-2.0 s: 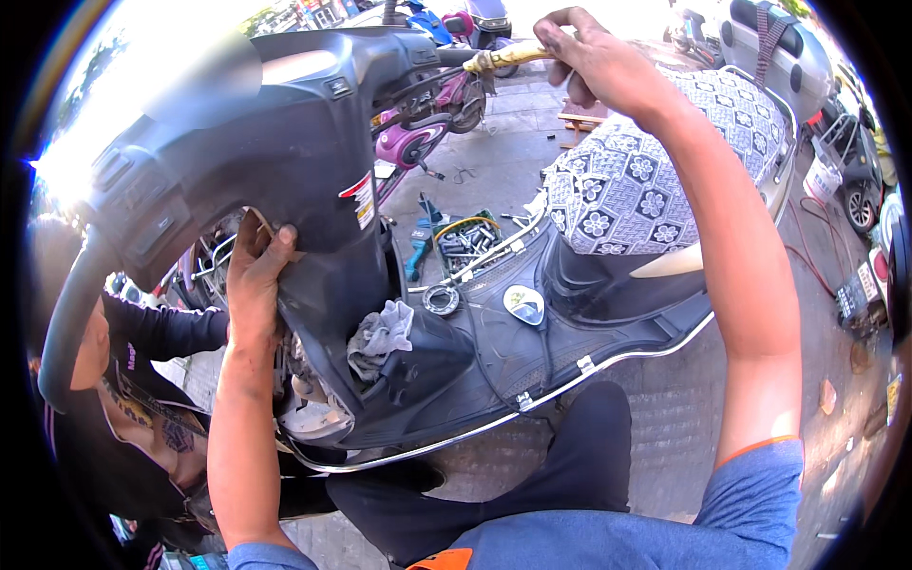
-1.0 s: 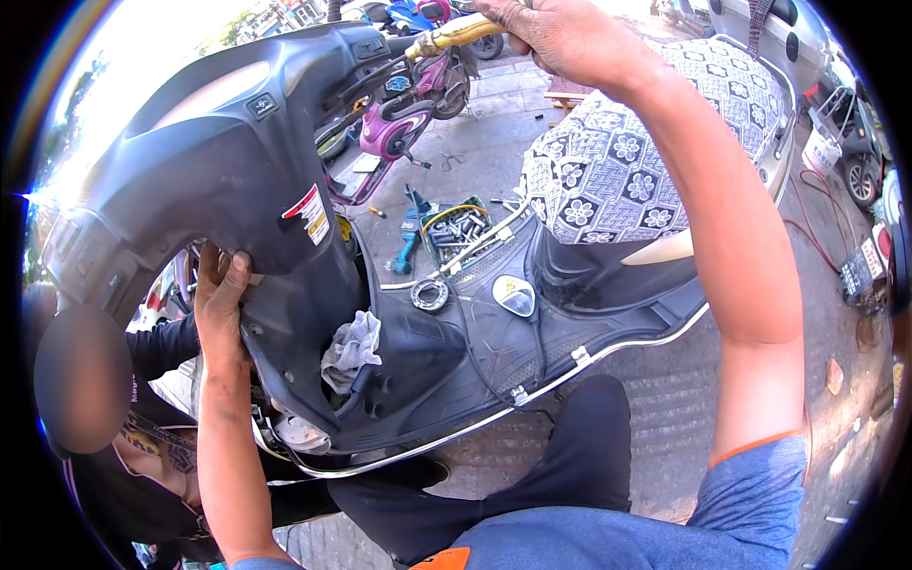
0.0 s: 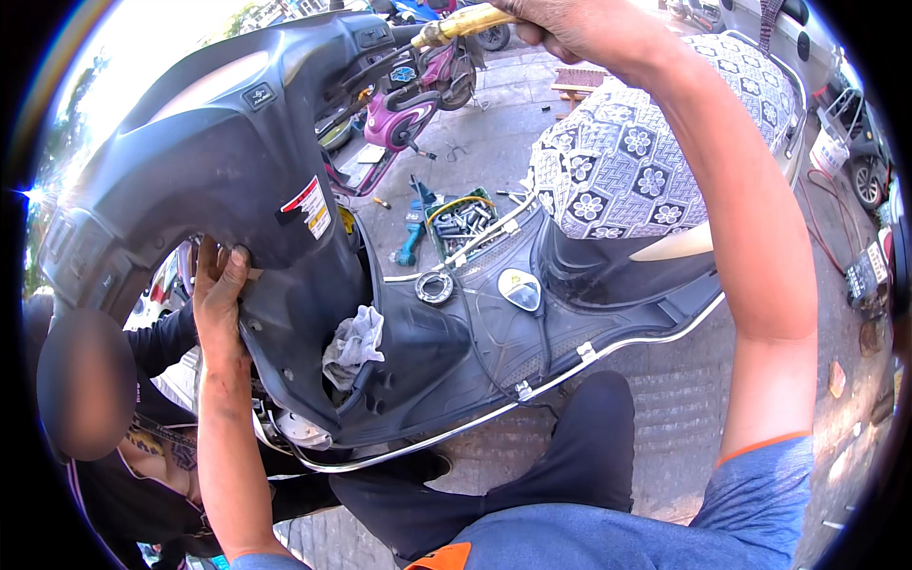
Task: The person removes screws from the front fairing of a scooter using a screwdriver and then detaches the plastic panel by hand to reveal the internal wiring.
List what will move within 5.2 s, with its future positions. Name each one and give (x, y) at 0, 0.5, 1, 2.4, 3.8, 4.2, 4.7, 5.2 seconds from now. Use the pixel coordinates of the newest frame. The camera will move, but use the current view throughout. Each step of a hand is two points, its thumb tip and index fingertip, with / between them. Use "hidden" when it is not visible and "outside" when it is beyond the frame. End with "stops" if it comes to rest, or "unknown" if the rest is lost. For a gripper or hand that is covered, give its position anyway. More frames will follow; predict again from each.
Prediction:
yellow-handled screwdriver: (453, 26) (440, 50) hidden (473, 330) (468, 456) hidden hidden hidden
cream plastic headlight fairing: hidden hidden hidden hidden (184, 277) (193, 265) (192, 266) (98, 246)
black scooter handlebar assembly: (207, 148) (207, 148) (207, 148) (207, 148) (162, 178) (192, 152) (193, 155) (126, 267)
left hand: (238, 244)/(224, 225) (184, 268)/(188, 241) (142, 276)/(168, 253) (158, 299)/(173, 288) (90, 344)/(92, 307) (138, 256)/(120, 217) (130, 248)/(125, 221) (111, 363)/(94, 308)
right hand: outside/(491, 4) outside (528, 255)/(523, 219) (492, 297)/(509, 274) (455, 480)/(457, 462) (463, 486)/(458, 461) unknown

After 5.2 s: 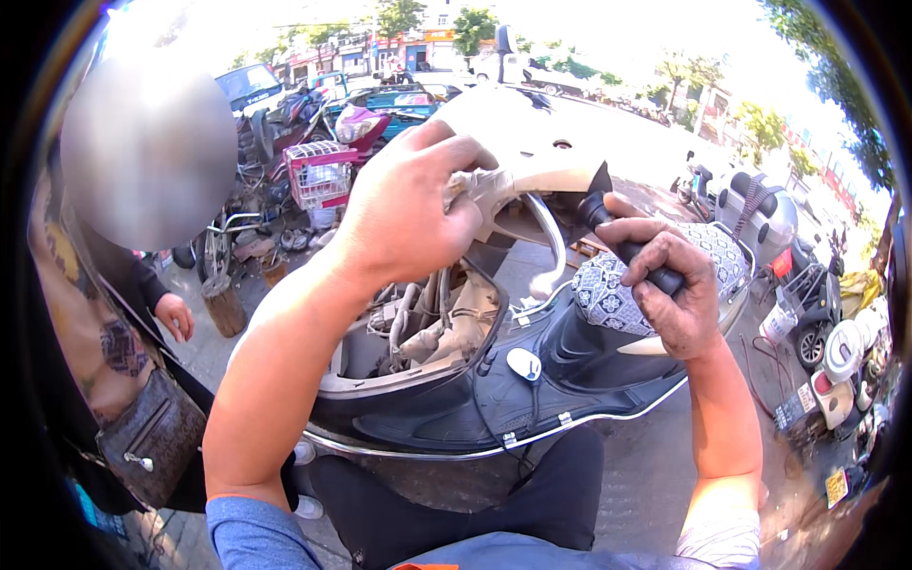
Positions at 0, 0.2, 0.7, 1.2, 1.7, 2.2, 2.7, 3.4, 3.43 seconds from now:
cream plastic headlight fairing: (516, 142) (533, 176) (504, 191) (527, 181) (475, 198) (472, 180) (471, 205) hidden hidden
black scooter handlebar assembly: (527, 171) (542, 192) (537, 186) (531, 195) (521, 202) (522, 185) (469, 155) hidden hidden
left hand: (468, 185)/(479, 153) (565, 177)/(573, 137) (588, 207)/(623, 155) (553, 219)/(599, 159) (383, 173)/(394, 175) (494, 202)/(514, 199) (407, 158)/(447, 162) (324, 164)/(339, 173) (306, 174)/(321, 183)
right hand: (642, 284)/(631, 280) (664, 291)/(657, 291) (654, 286)/(652, 291) (587, 313)/(592, 282) (571, 262)/(574, 250) (550, 254)/(557, 251) (492, 410)/(489, 395) (491, 486)/(489, 486) (494, 490)/(492, 491)

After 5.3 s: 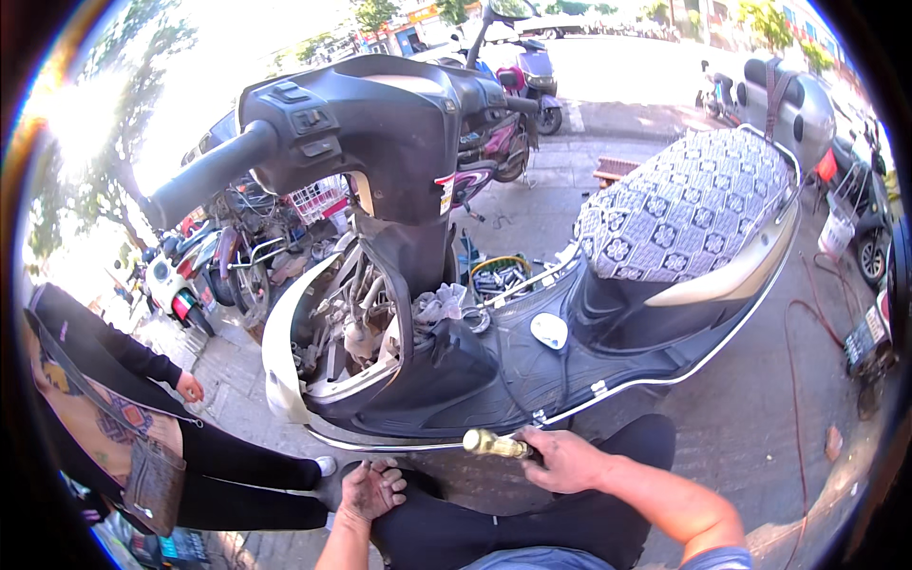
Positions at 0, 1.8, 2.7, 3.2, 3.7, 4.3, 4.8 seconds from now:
yellow-handled screwdriver: (506, 447) (500, 107) (484, 97) (474, 91) (482, 103) stops
left hand: (363, 459)/(392, 465) (328, 183)/(323, 169) (331, 187)/(331, 160) (324, 186)/(332, 151) (327, 188)/(318, 178) (319, 191)/(315, 184) (306, 197)/(303, 189)
right hand: (522, 462)/(514, 439) (562, 113)/(561, 73) unknown

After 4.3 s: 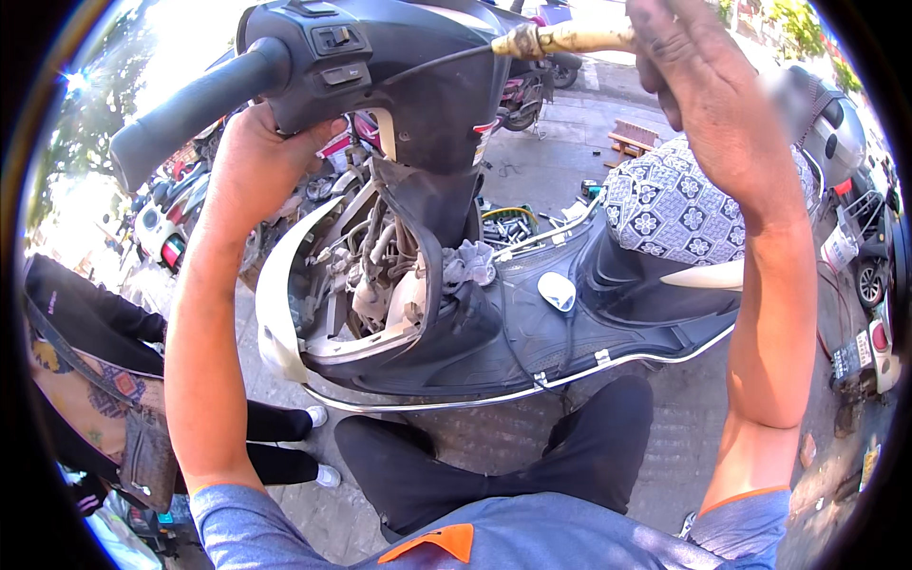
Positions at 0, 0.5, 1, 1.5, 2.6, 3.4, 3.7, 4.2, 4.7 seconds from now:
yellow-handled screwdriver: (556, 38) (544, 46) (515, 27) (505, 38) (544, 37) (591, 90) (603, 115) (661, 269) (599, 388)
cream plastic headlight fairing: (382, 131) (382, 131) (382, 131) (382, 131) (382, 131) (313, 118) (298, 131) (284, 177) (286, 195)
left hand: (331, 131)/(326, 123) (314, 138)/(311, 129) (304, 137)/(303, 120) (311, 127)/(311, 113) (310, 135)/(312, 124) (295, 117)/(293, 109) (273, 127)/(279, 122) (251, 152)/(257, 142) (235, 170)/(249, 168)
right hand: (609, 23)/(613, 25) (594, 37)/(611, 18) (578, 29)/outside (587, 49)/(581, 13) (621, 33)/(607, 13) (654, 92)/(648, 78) (660, 127)/(658, 114) (697, 278)/(698, 266) (619, 371)/(627, 368)

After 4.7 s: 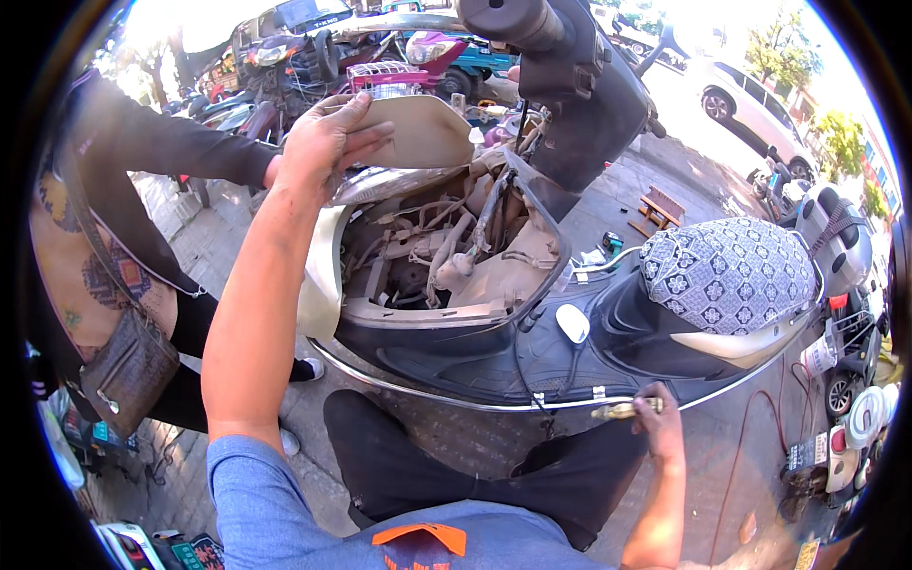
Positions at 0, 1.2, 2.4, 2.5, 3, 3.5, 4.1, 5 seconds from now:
yellow-handled screwdriver: (616, 410) (460, 454) (462, 427) stops
cream plastic headlight fairing: (399, 142) (377, 162) (446, 150) stops
left hand: (365, 94)/(368, 100) (409, 110)/(409, 99) (470, 127)/(487, 104) (466, 125)/(482, 103) (453, 118)/(464, 117) (450, 120)/(459, 121) (454, 111)/(455, 117) (443, 123)/(458, 107)
right hand: (631, 401)/(637, 400) (481, 461)/(482, 452) (457, 93)/(472, 82) (457, 94)/(471, 81) (470, 88)/(480, 75) (454, 78)/(466, 59) (463, 87)/(467, 72) (447, 88)/(446, 71)

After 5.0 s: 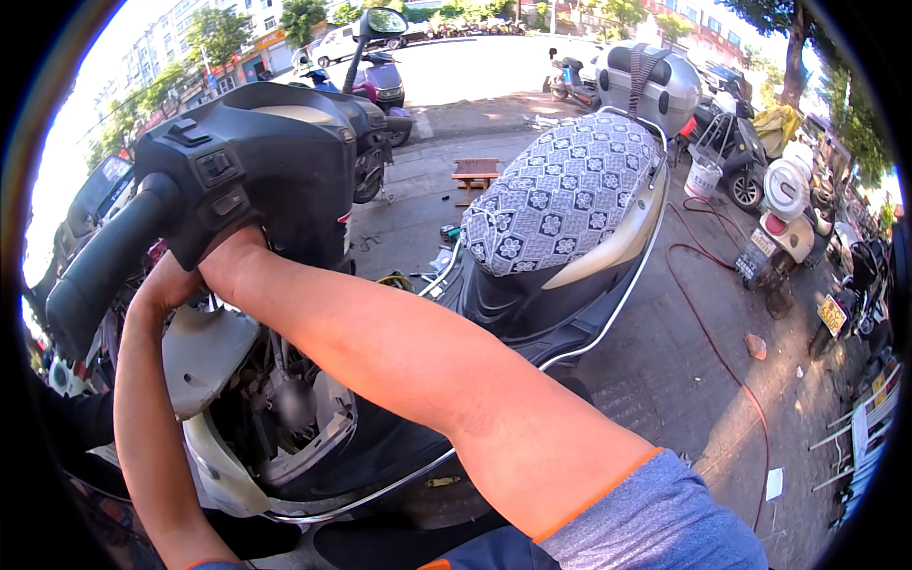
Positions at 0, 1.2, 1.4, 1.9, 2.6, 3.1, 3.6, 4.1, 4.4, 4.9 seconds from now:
black scooter handlebar assembly: (271, 160) (271, 160) (271, 160) (271, 160) (271, 160) (271, 160) (265, 180) (323, 162) (340, 131) (360, 117)
left hand: (220, 266)/(225, 239) (208, 265)/(213, 262) (199, 273)/(206, 254) (211, 265)/(207, 220) (185, 270)/(185, 267) (194, 325)/(199, 308) (323, 358)/(332, 366) (315, 367)/(315, 362) (314, 346)/(311, 325) (323, 320)/(328, 307)
right hand: (201, 237)/(193, 220) (207, 248)/(196, 235) (203, 248)/(193, 237) (197, 234)/(192, 223) (240, 257)/(224, 246) (497, 369)/(489, 361) (101, 366)/(60, 285) (422, 291)/(412, 262) (562, 261)/(535, 214) (595, 205)/(578, 171)

